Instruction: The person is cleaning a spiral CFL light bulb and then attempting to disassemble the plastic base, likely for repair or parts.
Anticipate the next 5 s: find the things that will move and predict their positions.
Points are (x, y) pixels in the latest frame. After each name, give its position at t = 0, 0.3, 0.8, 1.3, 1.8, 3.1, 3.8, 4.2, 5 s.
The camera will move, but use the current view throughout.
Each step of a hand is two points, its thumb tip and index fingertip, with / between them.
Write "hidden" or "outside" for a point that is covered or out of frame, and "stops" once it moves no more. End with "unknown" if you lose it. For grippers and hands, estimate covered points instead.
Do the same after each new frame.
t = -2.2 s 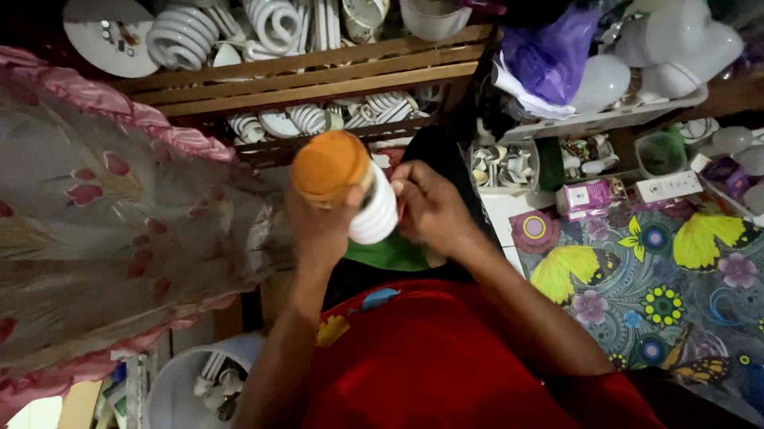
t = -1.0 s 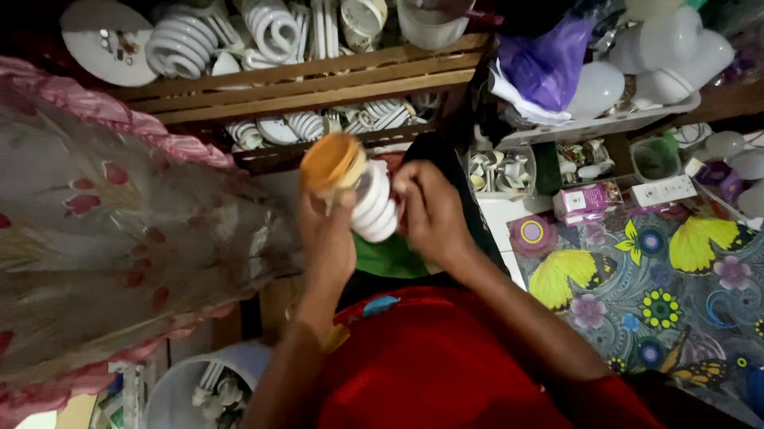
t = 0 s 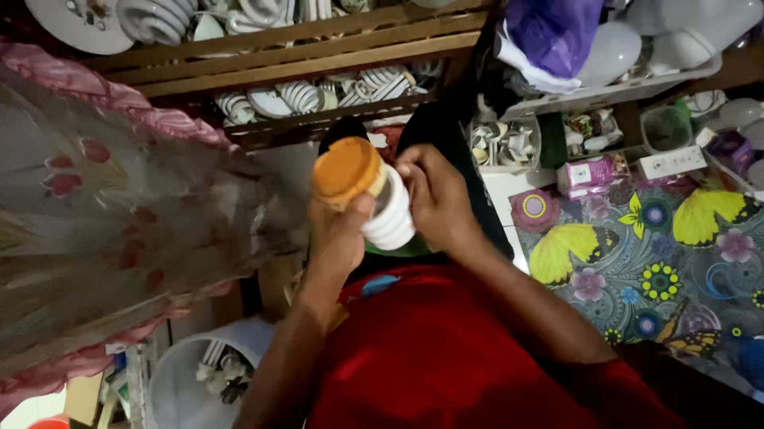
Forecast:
spiral CFL bulb with orange base: (368, 194) (358, 180) (359, 189) (362, 192) (368, 210) (373, 220) (361, 221) (364, 210) (370, 197)
red cloth: (407, 191) (400, 201) (394, 198) (392, 207) (400, 197) (396, 203) (451, 184) (456, 202) (395, 171)
left hand: (367, 187)/(341, 152) (353, 184)/(335, 141) (367, 183)/(338, 147) (359, 178)/(337, 160) (335, 169)/(352, 188) (394, 185)/(382, 170) (321, 168)/(379, 175) (334, 184)/(360, 165) (398, 203)/(355, 156)
right hand: (406, 163)/(398, 166) (408, 166)/(399, 173) (403, 170)/(398, 172) (401, 181)/(395, 183) (389, 174)/(384, 173) (417, 196)/(405, 191) (462, 154)/(461, 140) (448, 196)/(446, 174) (384, 149)/(361, 180)

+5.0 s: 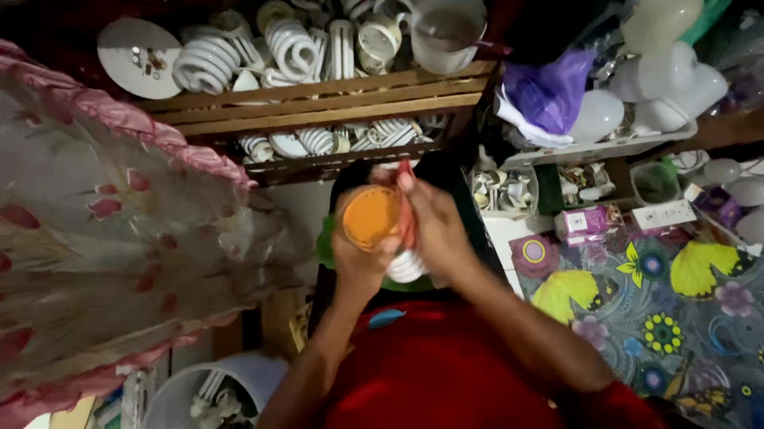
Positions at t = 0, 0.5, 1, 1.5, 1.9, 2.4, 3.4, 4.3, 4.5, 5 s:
spiral CFL bulb with orange base: (382, 231) (396, 236) (380, 236) (401, 238) (398, 239) (392, 233) (376, 220) (394, 228) (386, 231) (394, 239)
red cloth: (407, 209) (427, 221) (460, 199) (421, 198) (438, 231) (431, 227) (392, 221) (442, 207) (422, 230) (428, 236)
left hand: (407, 238)/(370, 195) (433, 266)/(383, 207) (410, 248)/(356, 199) (443, 270)/(381, 202) (430, 266)/(385, 216) (423, 262)/(378, 206) (358, 201)/(368, 215) (359, 198)/(375, 205) (361, 193)/(379, 186) (381, 207)/(389, 200)
right hand: (399, 189)/(376, 215) (436, 205)/(427, 164) (459, 225)/(455, 210) (424, 206)/(398, 196) (437, 233)/(418, 210) (431, 218)/(410, 207) (397, 254)/(391, 247) (452, 215)/(444, 221) (422, 241)/(413, 246) (439, 229)/(431, 229)

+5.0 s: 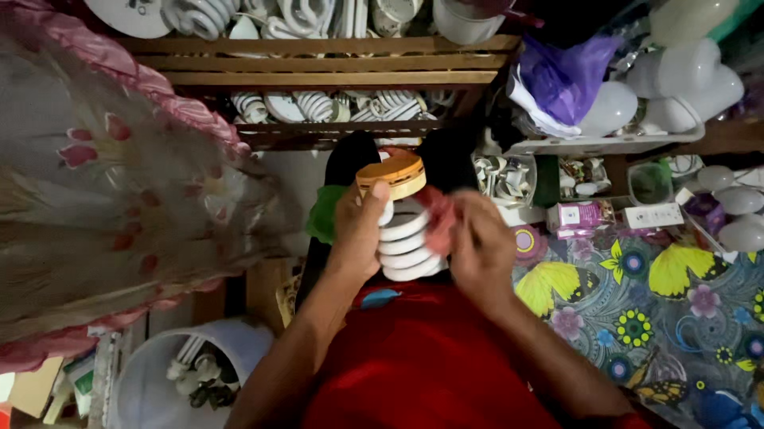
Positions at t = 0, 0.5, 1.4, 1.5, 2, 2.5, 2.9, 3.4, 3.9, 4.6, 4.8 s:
spiral CFL bulb with orange base: (401, 219) (402, 225) (410, 254) (399, 258) (405, 233) (419, 252) (417, 237) (404, 229) (376, 215) (350, 220) (350, 225)
red cloth: (438, 219) (426, 224) (449, 207) (435, 202) (451, 216) (462, 229) (456, 210) (440, 206) (442, 188) (473, 234) (470, 212)
left hand: (391, 184)/(399, 177) (401, 200)/(402, 180) (393, 208)/(413, 202) (374, 213)/(407, 210) (394, 207)/(407, 179) (409, 229)/(421, 192) (401, 193)/(414, 198) (394, 189)/(399, 187) (347, 171)/(364, 204) (341, 174)/(345, 217) (347, 182)/(346, 217)
right hand: (451, 212)/(442, 212) (416, 253)/(407, 238) (450, 227)/(438, 225) (448, 211)/(437, 211) (439, 244)/(431, 238) (467, 214)/(449, 227) (455, 216)/(436, 214) (445, 214)/(433, 205) (465, 192)/(457, 182) (498, 227)/(480, 239) (536, 205)/(516, 197)

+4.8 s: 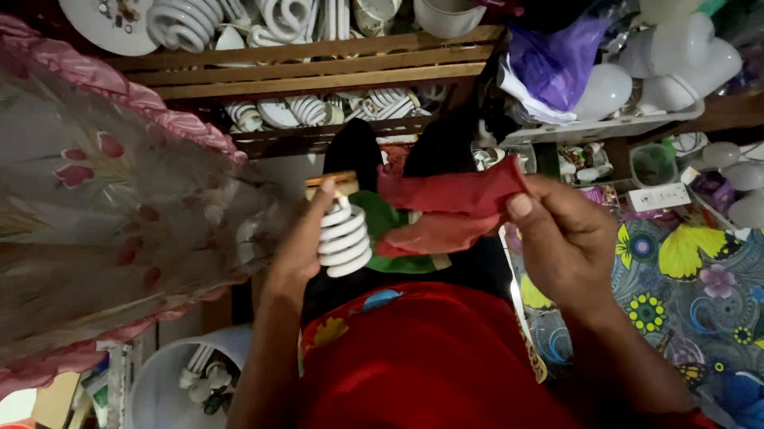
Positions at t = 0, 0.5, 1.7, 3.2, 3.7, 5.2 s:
spiral CFL bulb with orange base: (340, 226) (326, 235) (283, 228) (355, 142) (322, 120) (353, 171)
red cloth: (451, 206) (461, 199) hidden (467, 221) stops
green cloth: (388, 238) (388, 238) (412, 245) (397, 160) (380, 140) (384, 155)
left hand: (334, 183)/(337, 218) (319, 189)/(318, 235) (271, 272)/(267, 218) (343, 130)/(333, 109) (346, 119)/(319, 99) (377, 171)/(340, 139)
right hand: (518, 195)/(498, 188) (497, 193)/(479, 186) (438, 241)/(431, 213) (401, 139)/(389, 114) (396, 152)/(394, 117) (378, 147)/(368, 139)

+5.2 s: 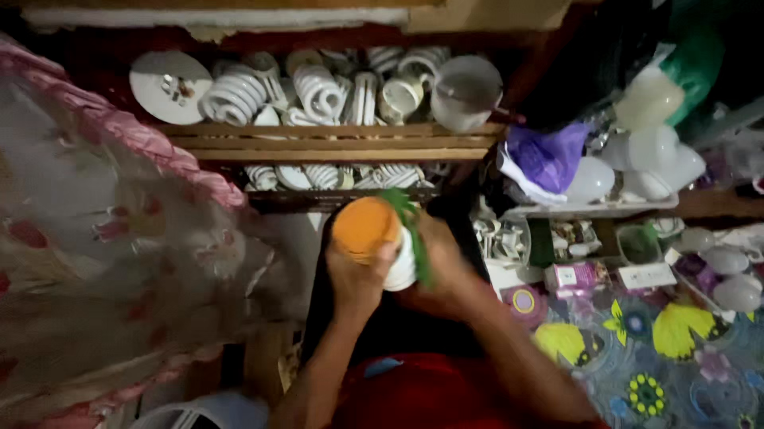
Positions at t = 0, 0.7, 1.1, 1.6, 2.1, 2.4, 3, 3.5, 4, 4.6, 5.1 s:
spiral CFL bulb with orange base: (377, 243) (372, 237) (367, 234) (366, 230) (367, 233) (362, 229) (379, 228) (378, 246) (371, 236) (386, 244) (392, 247)
green cloth: (409, 232) (412, 239) (407, 225) (405, 226) (407, 223) (423, 242) (427, 220) (422, 228) (421, 223) (411, 202) (424, 229)
left hand: (400, 246)/(366, 214) (388, 242)/(362, 210) (355, 221)/(352, 197) (345, 199)/(348, 196) (335, 223)/(372, 204) (340, 230)/(346, 196) (366, 245)/(358, 195) (383, 254)/(353, 216) (381, 242)/(348, 215) (415, 249)/(385, 219) (397, 246)/(375, 214)
right hand: (403, 224)/(393, 215) (405, 231)/(397, 211) (405, 211)/(394, 212) (404, 225)/(396, 206) (420, 216)/(414, 215) (429, 253)/(431, 221) (430, 223)/(423, 199) (423, 239)/(407, 221) (431, 228)/(424, 208) (414, 258)/(411, 230) (418, 214)/(399, 213)

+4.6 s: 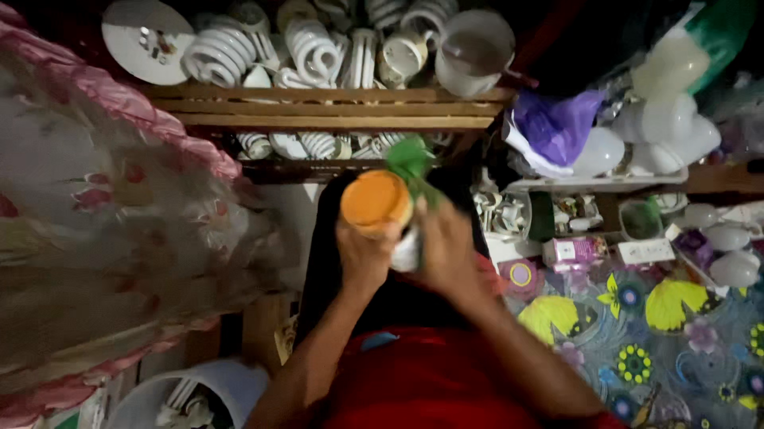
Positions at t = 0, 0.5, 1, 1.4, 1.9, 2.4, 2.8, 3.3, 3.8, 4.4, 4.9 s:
spiral CFL bulb with orange base: (384, 218) (391, 222) (362, 210) (367, 214) (367, 220) (375, 226) (382, 239) (355, 211) (343, 214) (356, 215) (363, 221)
green cloth: (412, 174) (425, 203) (421, 205) (420, 216) (428, 217) (424, 238) (415, 240) (434, 229) (405, 224) (427, 254) (435, 270)
left hand: (415, 224)/(383, 192) (396, 221)/(372, 187) (378, 214)/(351, 193) (391, 218)/(352, 187) (366, 220)/(342, 186) (361, 217)/(358, 190) (373, 218)/(381, 207) (298, 169)/(358, 176) (283, 179)/(335, 192) (299, 179)/(366, 177) (293, 179)/(379, 178)
right hand: (415, 233)/(411, 204) (419, 186)/(398, 185) (402, 250)/(398, 219) (406, 249)/(399, 223) (442, 218)/(432, 195) (435, 240)/(421, 219) (418, 242)/(403, 228) (457, 226)/(454, 226) (407, 240)/(406, 222) (438, 235)/(431, 228) (442, 250)/(426, 247)

